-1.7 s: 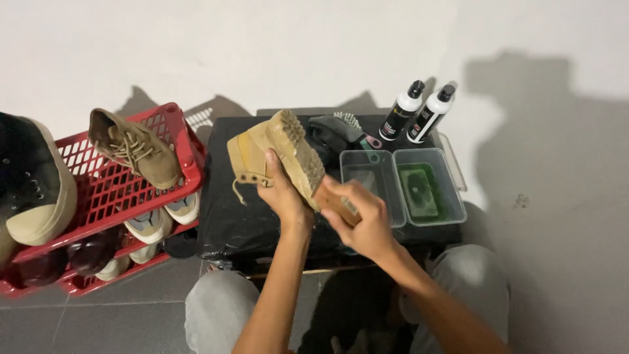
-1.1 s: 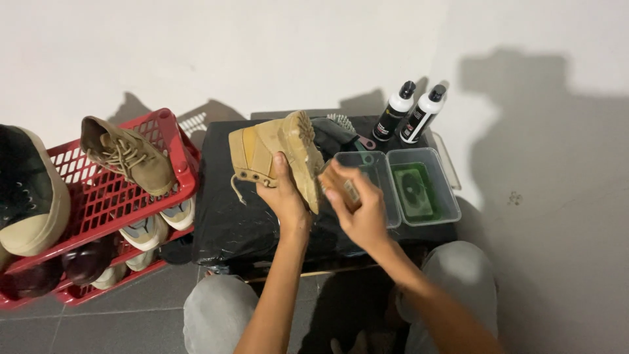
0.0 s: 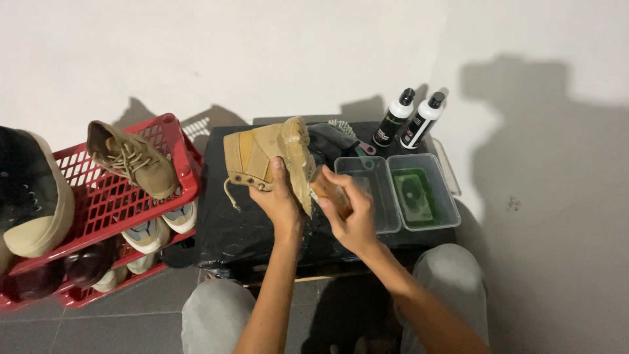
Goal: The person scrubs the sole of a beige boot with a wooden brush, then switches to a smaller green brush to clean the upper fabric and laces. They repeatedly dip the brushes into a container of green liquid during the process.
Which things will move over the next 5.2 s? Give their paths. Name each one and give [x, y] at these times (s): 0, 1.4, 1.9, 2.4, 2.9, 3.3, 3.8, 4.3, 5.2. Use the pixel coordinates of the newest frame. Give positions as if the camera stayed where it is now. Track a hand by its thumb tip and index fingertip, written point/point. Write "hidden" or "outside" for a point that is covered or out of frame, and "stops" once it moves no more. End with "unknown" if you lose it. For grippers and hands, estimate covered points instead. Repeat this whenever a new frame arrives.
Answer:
beige boot with yellow collar: [275, 160] [288, 166] [290, 171] [291, 169] [282, 169] [278, 166] [277, 167] [283, 165] [297, 171]
wooden brush: [330, 192] [328, 214] [336, 211] [334, 209] [325, 225] [328, 216] [332, 193] [334, 192] [342, 208]
left hand: [284, 150]/[263, 155] [264, 139]/[279, 161] [269, 148]/[283, 167] [268, 145]/[280, 165] [256, 146]/[263, 176] [251, 153]/[263, 166] [251, 148]/[260, 166] [262, 147]/[270, 166] [272, 149]/[283, 166]
right hand: [321, 195]/[322, 173] [315, 224]/[310, 201] [322, 220]/[321, 194] [319, 215]/[319, 192] [314, 235]/[309, 211] [316, 223]/[312, 196] [323, 196]/[325, 175] [321, 196]/[325, 175] [324, 222]/[321, 200]

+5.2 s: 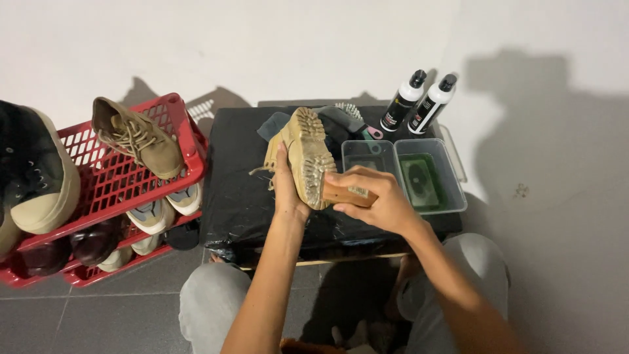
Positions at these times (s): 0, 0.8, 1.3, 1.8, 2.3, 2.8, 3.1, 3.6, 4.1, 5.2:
beige boot with yellow collar: [303, 155] [278, 151] [271, 151] [273, 150] [274, 152] [279, 150] [282, 149] [293, 151] [291, 151] [308, 156]
wooden brush: [349, 192] [339, 193] [346, 180] [348, 171] [344, 174] [346, 171] [348, 171] [351, 166] [346, 179] [355, 165]
left hand: [279, 132]/[288, 151] [243, 149]/[264, 141] [235, 149]/[248, 137] [241, 165]/[255, 141] [243, 166]/[257, 142] [247, 162]/[267, 143] [252, 159]/[271, 142] [260, 153]/[280, 139] [262, 153]/[281, 140] [285, 121]/[282, 136]
right hand: [331, 205]/[328, 184] [324, 198]/[327, 176] [333, 184]/[337, 162] [334, 175]/[340, 153] [332, 178]/[337, 156] [333, 174]/[337, 151] [335, 173]/[341, 151] [338, 167]/[345, 146] [332, 182]/[339, 158] [341, 166]/[348, 147]

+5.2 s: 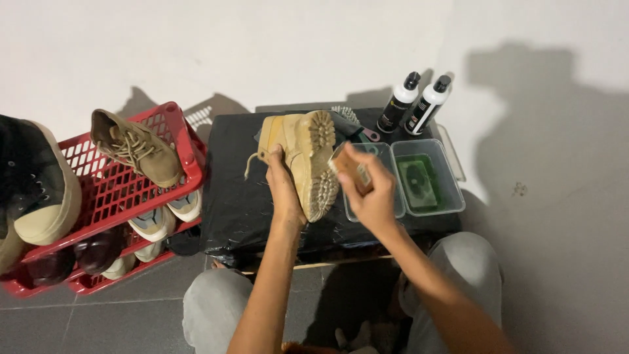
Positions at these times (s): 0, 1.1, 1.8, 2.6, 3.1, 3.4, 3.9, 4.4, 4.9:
beige boot with yellow collar: [305, 160] [322, 165] [325, 168] [322, 163] [298, 157] [292, 159] [287, 158] [283, 160] [279, 159]
wooden brush: [352, 168] [377, 154] [376, 161] [371, 160] [353, 176] [351, 176] [341, 189] [337, 189] [329, 197]
left hand: [280, 127]/[279, 141] [295, 150]/[312, 153] [308, 143]/[301, 155] [329, 149]/[301, 156] [277, 132]/[278, 156] [276, 142]/[265, 150] [283, 144]/[264, 154] [261, 138]/[264, 158] [255, 151]/[264, 161]
right hand: [338, 170]/[345, 150] [361, 153]/[373, 133] [364, 164]/[376, 142] [358, 162]/[371, 142] [340, 176]/[349, 153] [337, 178]/[341, 154] [327, 194]/[332, 171] [325, 191]/[328, 168] [315, 206]/[317, 182]

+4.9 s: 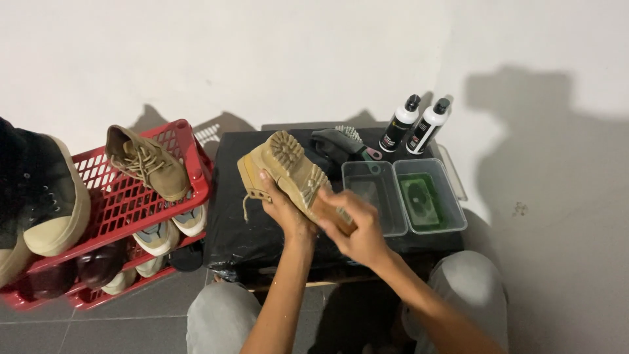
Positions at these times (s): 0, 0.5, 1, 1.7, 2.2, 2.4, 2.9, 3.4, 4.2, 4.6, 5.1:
beige boot with yellow collar: [285, 172] [284, 173] [286, 173] [288, 175] [301, 175] [296, 175] [296, 176] [297, 175] [297, 175] [304, 177] [309, 179]
wooden brush: [332, 210] [336, 206] [333, 213] [335, 219] [350, 211] [345, 219] [350, 220] [353, 209] [402, 174] [424, 185] [414, 192]
left hand: [263, 164]/[270, 174] [256, 160]/[271, 168] [255, 162]/[269, 176] [255, 165]/[277, 172] [274, 148]/[278, 182] [266, 156]/[279, 178] [258, 150]/[282, 156] [260, 157]/[283, 156] [261, 159]/[289, 156] [272, 157]/[296, 161] [281, 152]/[299, 159]
right hand: [319, 218]/[321, 195] [324, 212]/[327, 187] [318, 221]/[321, 200] [322, 228]/[319, 205] [335, 222]/[332, 200] [330, 232]/[327, 209] [337, 233]/[333, 213] [338, 217]/[339, 193] [389, 175]/[398, 157] [415, 187]/[417, 173] [407, 195]/[408, 183]

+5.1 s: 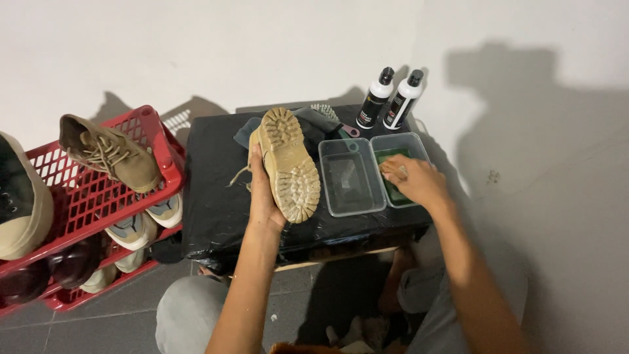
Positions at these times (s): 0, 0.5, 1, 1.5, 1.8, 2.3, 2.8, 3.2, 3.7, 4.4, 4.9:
beige boot with yellow collar: [286, 163] [285, 162] [285, 162] [291, 164] [287, 162] [280, 163] [275, 163] [279, 162] [277, 163] [271, 160] [257, 159]
wooden brush: [395, 171] [410, 154] [413, 152] [354, 161] [339, 165] [323, 172] [315, 181] [327, 156] [322, 166] [321, 170] [308, 197]
left hand: [254, 136]/[275, 144] [254, 136]/[270, 150] [252, 135]/[273, 144] [263, 137]/[272, 154] [263, 129]/[253, 154] [269, 140]/[253, 153] [265, 141]/[257, 155] [258, 155]/[267, 150] [259, 154]/[268, 153] [254, 156]/[263, 151] [237, 139]/[238, 158]
right hand: [388, 175]/[389, 163] [398, 157]/[404, 142] [403, 151]/[407, 141] [346, 163]/[349, 138] [330, 167]/[332, 148] [312, 173]/[313, 157] [304, 184]/[305, 166] [317, 154]/[318, 140] [311, 166]/[311, 150] [313, 170]/[312, 151] [294, 204]/[293, 182]

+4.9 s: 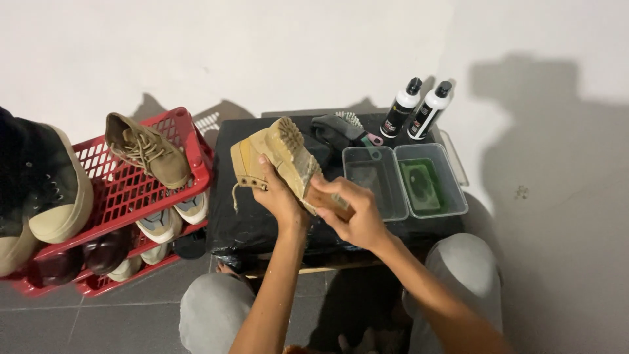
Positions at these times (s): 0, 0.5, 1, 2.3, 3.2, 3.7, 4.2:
wooden brush: [328, 200] [337, 179] [328, 195] [336, 182] [332, 193] [335, 184] [329, 202]
right hand: [314, 206]/[314, 184] [327, 178]/[329, 160] [316, 202]/[317, 177] [325, 182]/[325, 165] [316, 202]/[318, 182] [324, 188]/[326, 168] [314, 206]/[316, 183]

